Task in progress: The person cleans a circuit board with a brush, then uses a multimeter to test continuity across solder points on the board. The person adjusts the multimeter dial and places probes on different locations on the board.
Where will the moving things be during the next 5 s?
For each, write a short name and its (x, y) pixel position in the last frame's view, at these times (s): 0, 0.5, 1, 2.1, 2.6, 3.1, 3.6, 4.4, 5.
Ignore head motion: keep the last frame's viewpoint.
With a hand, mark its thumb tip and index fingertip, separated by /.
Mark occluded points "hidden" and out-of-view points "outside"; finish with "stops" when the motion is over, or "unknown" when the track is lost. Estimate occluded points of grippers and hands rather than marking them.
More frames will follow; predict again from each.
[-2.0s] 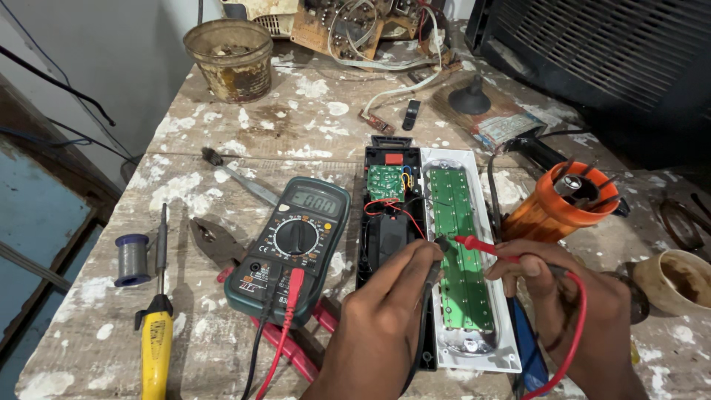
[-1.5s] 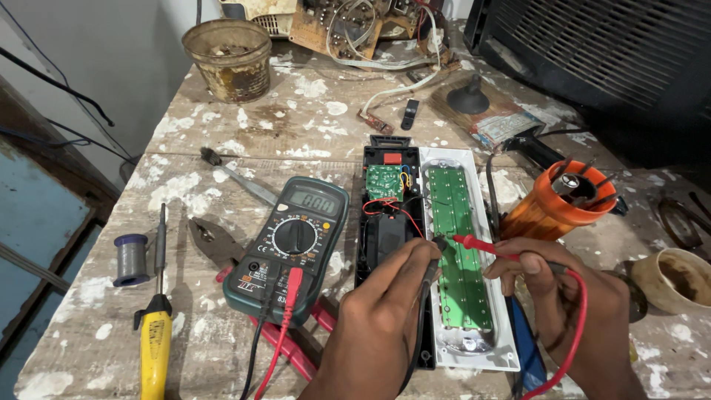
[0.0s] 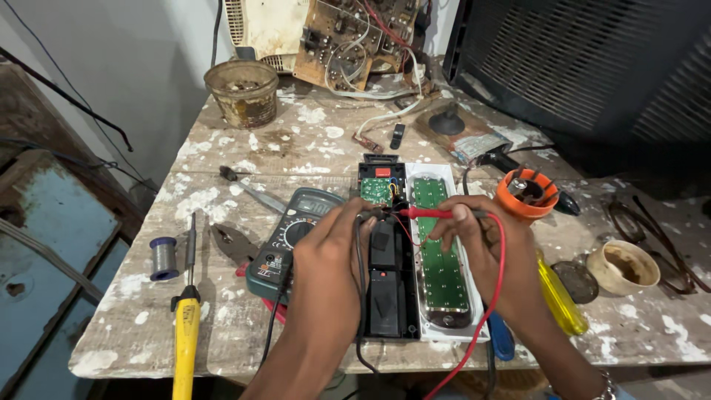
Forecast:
red multimeter probe: (433, 213) (419, 220) (466, 214) stops
black multimeter probe: (368, 214) (369, 215) (413, 245) (412, 229) (410, 229) (410, 225) (410, 226) stops
left hand: (353, 227)/(359, 196) (355, 231)/(361, 199) (406, 257)/(410, 230) (409, 240)/(408, 217) (409, 238)/(407, 217) (408, 236)/(407, 214) (409, 235)/(408, 214) (408, 237)/(408, 217) (409, 240)/(410, 220)
right hand: (456, 210)/(440, 211) (435, 216)/(427, 219) (492, 209)/(479, 217) (495, 215)/(478, 223) stops

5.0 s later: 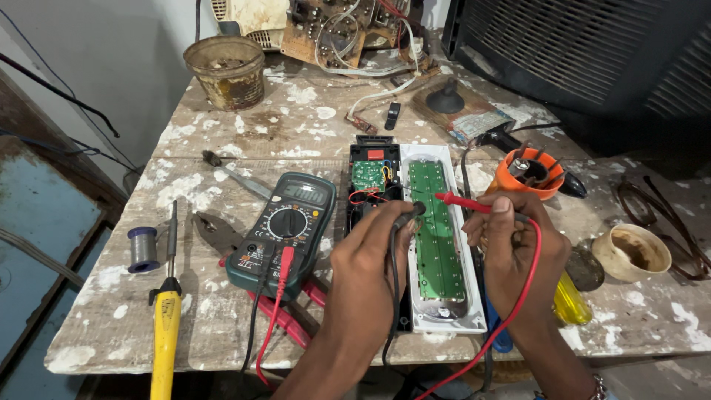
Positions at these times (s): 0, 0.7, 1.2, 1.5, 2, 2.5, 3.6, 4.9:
red multimeter probe: (469, 203) (469, 203) (469, 202) (469, 204) (470, 204) (470, 204) (468, 205) (463, 218)

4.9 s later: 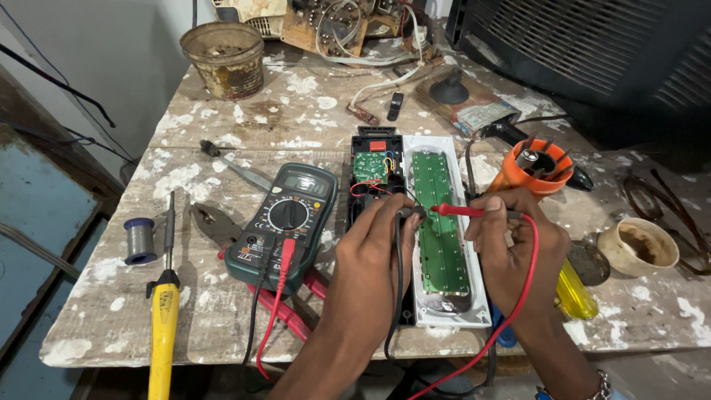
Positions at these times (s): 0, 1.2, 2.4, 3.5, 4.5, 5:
dark green digital multimeter: (284, 223) (284, 223) (284, 223) (298, 196) (204, 43) outside
red multimeter probe: (464, 211) (459, 220) (458, 179) (325, 170) (448, 13) outside
black multimeter probe: (408, 212) (407, 212) (417, 210) hidden outside hidden
left hand: (410, 220)/(407, 199) (410, 217)/(405, 198) (414, 232)/(414, 198) (324, 258)/(265, 195) (256, 175)/(135, 80) (263, 100)/(153, 19)
right hand: (491, 195)/(479, 209) (483, 209)/(474, 220) (496, 196)/(465, 188) (337, 211)/(317, 174) (413, 14)/outside outside

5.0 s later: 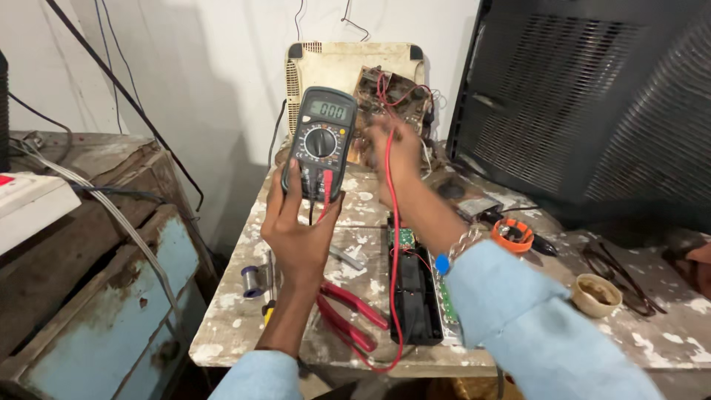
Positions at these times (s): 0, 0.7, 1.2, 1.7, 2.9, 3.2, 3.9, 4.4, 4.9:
dark green digital multimeter: (320, 144) (312, 174) (324, 177) (320, 182) (325, 189) (320, 191) (329, 185) (334, 183) (335, 183)
red multimeter probe: (390, 120) (357, 177) (362, 180) (354, 180) (352, 186) (348, 178) (358, 165) (364, 167) (364, 165)
left hand: (339, 198)/(294, 159) (316, 185)/(302, 176) (325, 190)/(315, 179) (321, 192)/(316, 190) (325, 197)/(317, 196) (312, 199)/(309, 191) (328, 185)/(322, 189) (331, 193)/(315, 206) (329, 193)/(316, 197)
right hand: (368, 122)/(371, 116) (328, 172)/(330, 160) (338, 181)/(337, 165) (328, 184)/(333, 163) (330, 191)/(330, 169) (328, 189)/(329, 166) (335, 185)/(339, 161) (341, 185)/(351, 159) (339, 187)/(350, 159)

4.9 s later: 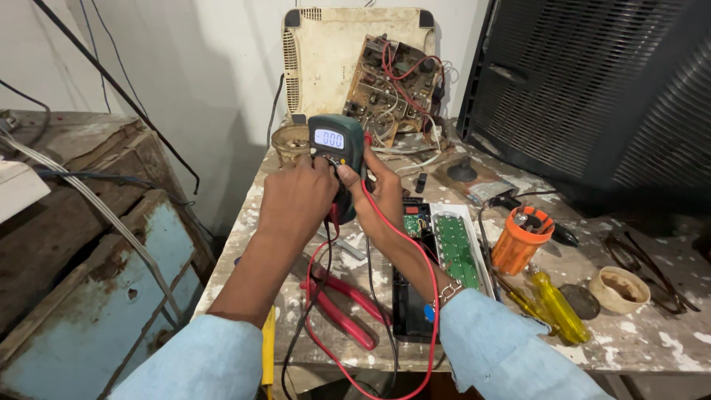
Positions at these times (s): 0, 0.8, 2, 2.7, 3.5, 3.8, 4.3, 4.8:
dark green digital multimeter: (336, 164) (337, 171) (341, 200) stops
red multimeter probe: (368, 144) (367, 152) hidden hidden (357, 207) (354, 209) (364, 205) (375, 200)
left hand: (330, 175)/(316, 179) (334, 177)/(327, 178) (363, 223)/(335, 216) (369, 212)/(341, 210) (338, 231)/(319, 208) (331, 230)/(322, 214) (343, 228)/(336, 211) (345, 243)/(343, 224)
right hand: (340, 168)/(353, 138) (343, 172)/(346, 150) (346, 198)/(361, 203) (365, 198)/(362, 189) (344, 217)/(356, 200) (342, 217)/(357, 199) (354, 209)/(363, 197) (353, 230)/(359, 205)

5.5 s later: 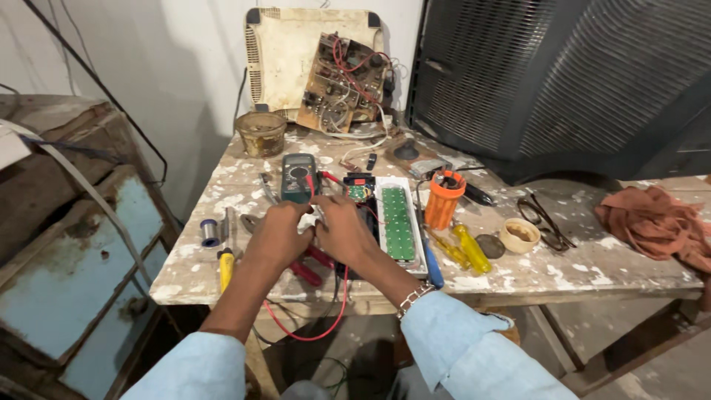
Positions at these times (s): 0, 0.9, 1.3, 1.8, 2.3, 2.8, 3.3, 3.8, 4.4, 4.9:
yellow-handled soldering iron: (227, 259) (227, 259) (227, 259) (227, 259) (227, 259) (207, 263) (211, 262) (209, 250) (211, 253) (194, 256)
left hand: (311, 232)/(310, 208) (273, 253)/(262, 211) (276, 261)/(265, 222) (271, 264)/(265, 224) (256, 275)/(248, 238) (248, 273)/(241, 240) (246, 269)/(226, 241) (236, 262)/(221, 238) (243, 267)/(240, 244) (233, 263)/(225, 243)
right hand: (321, 223)/(314, 200) (304, 239)/(300, 209) (298, 245)/(292, 215) (283, 246)/(274, 217) (267, 260)/(255, 229) (265, 262)/(261, 236) (259, 265)/(255, 242) (261, 235)/(261, 222) (260, 212)/(250, 211) (235, 252)/(239, 230)

